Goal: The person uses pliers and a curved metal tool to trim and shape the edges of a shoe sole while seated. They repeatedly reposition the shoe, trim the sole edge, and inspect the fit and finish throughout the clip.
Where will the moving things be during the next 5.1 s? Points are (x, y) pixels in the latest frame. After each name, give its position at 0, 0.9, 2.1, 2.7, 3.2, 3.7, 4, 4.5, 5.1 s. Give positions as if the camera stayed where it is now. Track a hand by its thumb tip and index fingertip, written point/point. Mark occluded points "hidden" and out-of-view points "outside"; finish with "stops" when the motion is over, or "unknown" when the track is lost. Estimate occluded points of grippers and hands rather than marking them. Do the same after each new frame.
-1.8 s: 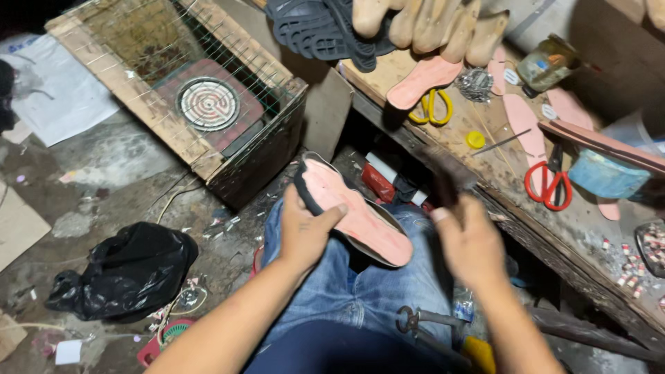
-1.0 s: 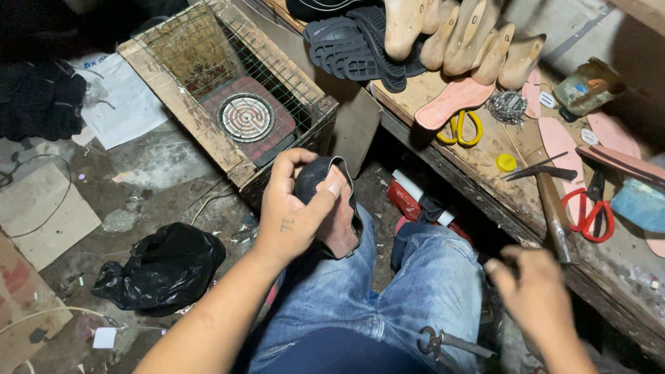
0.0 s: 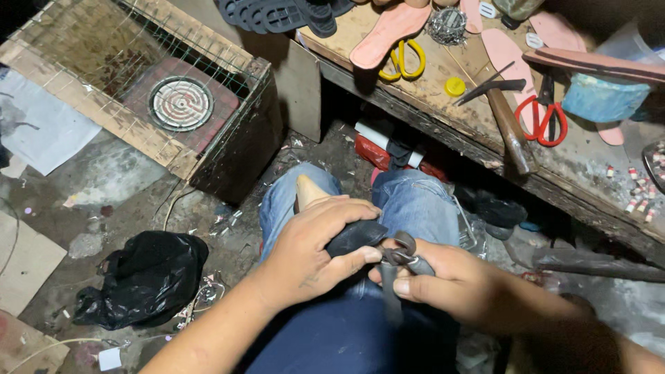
black shoe on wooden last with pink insole: (341, 223) (328, 198) (315, 176) (327, 187) (317, 185) (339, 194) (326, 183) (325, 189) (323, 194)
metal pincer pliers with gray handles: (398, 268) (374, 216) (350, 183) (357, 215) (346, 217) (378, 214) (357, 206) (359, 243) (361, 224)
left hand: (374, 256)/(371, 214) (331, 216)/(345, 176) (326, 184)/(326, 143) (330, 192)/(328, 165) (321, 181)/(324, 161) (347, 204)/(339, 177) (330, 188)/(329, 165) (325, 197)/(330, 170) (328, 206)/(322, 175)
right hand: (401, 287)/(372, 271) (357, 215)/(355, 209) (340, 183)/(353, 171) (367, 246)/(379, 216) (338, 239)/(342, 228) (382, 236)/(389, 216) (341, 204)/(353, 192) (342, 265)/(346, 258) (357, 244)/(356, 221)

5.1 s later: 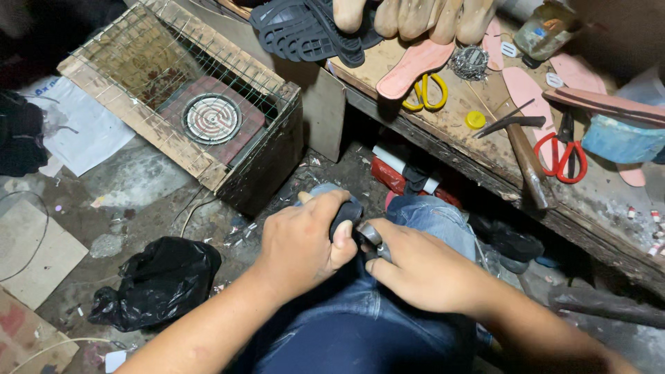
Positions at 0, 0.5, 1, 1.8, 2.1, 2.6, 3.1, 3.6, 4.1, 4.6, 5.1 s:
black shoe on wooden last with pink insole: (343, 215) (345, 216) (337, 224) (347, 223) (338, 216) (336, 222) (339, 222) (329, 209) (322, 212) (337, 223) (330, 226)
metal pincer pliers with gray handles: (378, 247) (378, 241) (364, 277) (381, 254) (361, 242) (352, 275) (366, 257) (349, 238) (338, 267) (363, 264) (345, 281)
left hand: (347, 227)/(343, 197) (352, 226)/(350, 198) (338, 238)/(348, 206) (351, 234)/(342, 209) (343, 224)/(335, 201) (334, 229)/(337, 205) (340, 235)/(328, 217) (332, 216)/(325, 194) (319, 215)/(316, 201) (338, 243)/(325, 216) (324, 237)/(323, 212)
right hand: (372, 266)/(372, 243) (364, 245)/(375, 234) (355, 295)/(354, 292) (384, 271)/(383, 255) (348, 243)/(359, 232) (339, 290)/(341, 287) (362, 275)/(355, 257) (336, 240)/(350, 233) (326, 284)/(322, 276) (352, 276)/(341, 262) (332, 301)/(334, 297)

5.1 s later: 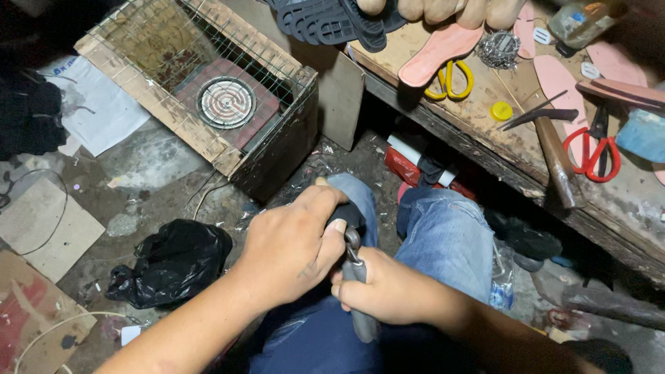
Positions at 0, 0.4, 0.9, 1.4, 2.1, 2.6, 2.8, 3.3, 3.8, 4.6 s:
black shoe on wooden last with pink insole: (345, 217) (342, 212) (345, 210) (368, 213) (380, 224) (380, 224) (380, 219) (378, 217) (369, 212) (378, 212)
metal pincer pliers with gray handles: (356, 272) (360, 269) (357, 248) (357, 236) (370, 252) (368, 250) (362, 244) (359, 241) (388, 216) (388, 256)
left hand: (339, 228)/(339, 203) (339, 221)/(330, 198) (349, 220)/(338, 199) (342, 208)/(341, 190) (357, 230)/(361, 212) (351, 233)/(352, 216) (350, 225)/(347, 213) (348, 222)/(341, 215) (353, 210)/(339, 209) (352, 210)/(339, 204)
right hand: (343, 292)/(345, 288) (346, 281)/(328, 275) (337, 242)/(341, 235) (352, 258)/(364, 235) (367, 266)/(371, 255) (366, 262)/(372, 259) (360, 255)/(370, 245) (358, 255)/(365, 238) (364, 228)/(381, 209) (383, 249)/(370, 233)

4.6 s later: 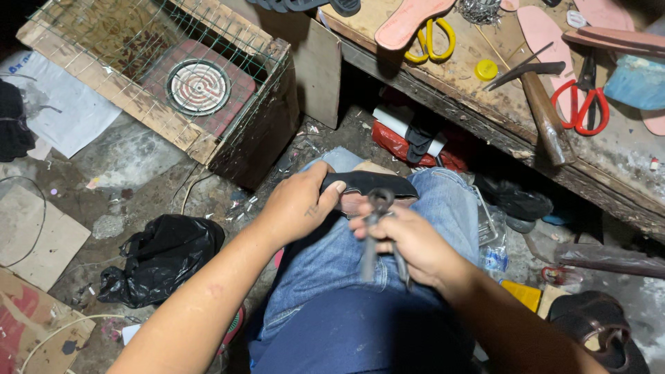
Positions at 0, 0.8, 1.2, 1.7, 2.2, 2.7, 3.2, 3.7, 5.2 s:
metal pincer pliers with gray handles: (381, 231) (357, 214) (350, 215) (355, 222) (367, 230) (358, 218) (352, 212) (366, 240) (470, 104)
left hand: (340, 187)/(326, 183) (338, 196)/(329, 184) (343, 196)/(347, 178) (344, 205)/(344, 187) (345, 206)/(340, 190) (346, 202)/(330, 196) (346, 196)/(323, 192) (343, 193)/(321, 188) (341, 211)/(322, 195)
right hand: (376, 224)/(362, 210) (354, 222)/(362, 208) (357, 243)/(367, 223) (356, 242)/(363, 228) (361, 236)/(361, 234) (356, 229)/(366, 221) (353, 225)/(360, 215) (358, 225)/(344, 231) (448, 116)/(471, 96)

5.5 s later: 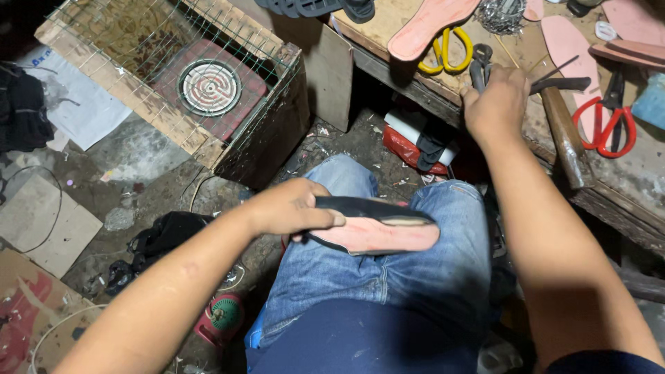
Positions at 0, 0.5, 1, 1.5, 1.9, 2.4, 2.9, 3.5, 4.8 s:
black shoe on wooden last with pink insole: (371, 224) (365, 218) (370, 211) (371, 209) (373, 208) (364, 206) (366, 205) (360, 204) (310, 193)
cobbler's hammer with wooden handle: (561, 130) (561, 115) (574, 110) (463, 235) (487, 244) (376, 213) (430, 233) (415, 219) (449, 192)
left hand: (335, 223)/(323, 226) (333, 226)/(332, 193) (340, 210)/(336, 196) (347, 205)/(343, 195) (349, 205)/(347, 193) (348, 208)/(348, 190) (351, 206)/(350, 193) (350, 207)/(349, 185) (301, 198)/(289, 165)
right hand: (449, 73)/(485, 44) (545, 120)/(579, 106) (553, 117)/(582, 97) (424, 237)/(421, 226) (406, 239)/(408, 238) (386, 235)/(399, 216) (372, 235)/(381, 200) (402, 237)/(409, 214) (412, 210)/(415, 201)

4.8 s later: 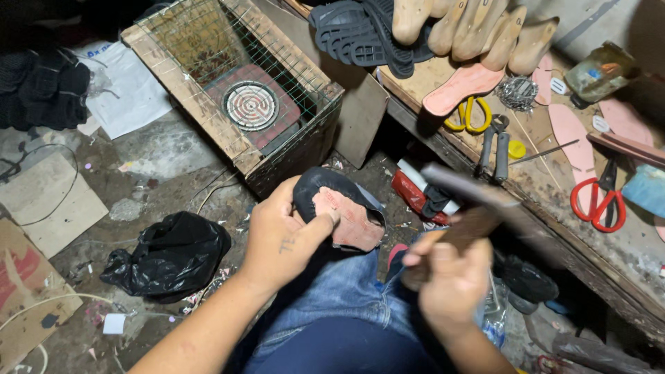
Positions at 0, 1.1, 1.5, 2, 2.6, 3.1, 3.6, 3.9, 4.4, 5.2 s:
black shoe on wooden last with pink insole: (339, 210) (366, 242) (403, 250) (376, 232) (399, 243) (388, 242) (405, 263) (400, 258) (425, 270) (390, 265)
cobbler's hammer with wooden handle: (470, 226) (579, 215) stops
left hand: (332, 213)/(325, 182) (344, 222)/(350, 183) (361, 196)/(367, 188) (345, 216)/(370, 210) (385, 224)/(406, 217) (376, 233)/(384, 217) (388, 269)/(399, 250) (384, 260)/(392, 244) (412, 260)/(402, 189) (410, 268)/(416, 195)
right hand: (423, 245)/(425, 238) (532, 215)/(555, 208) (433, 280)/(428, 267) (393, 315)/(411, 250) (457, 214)/(445, 195) (428, 239)/(424, 212) (458, 232)/(449, 202) (448, 225)/(444, 197) (441, 218)/(421, 215) (423, 258)/(432, 234)

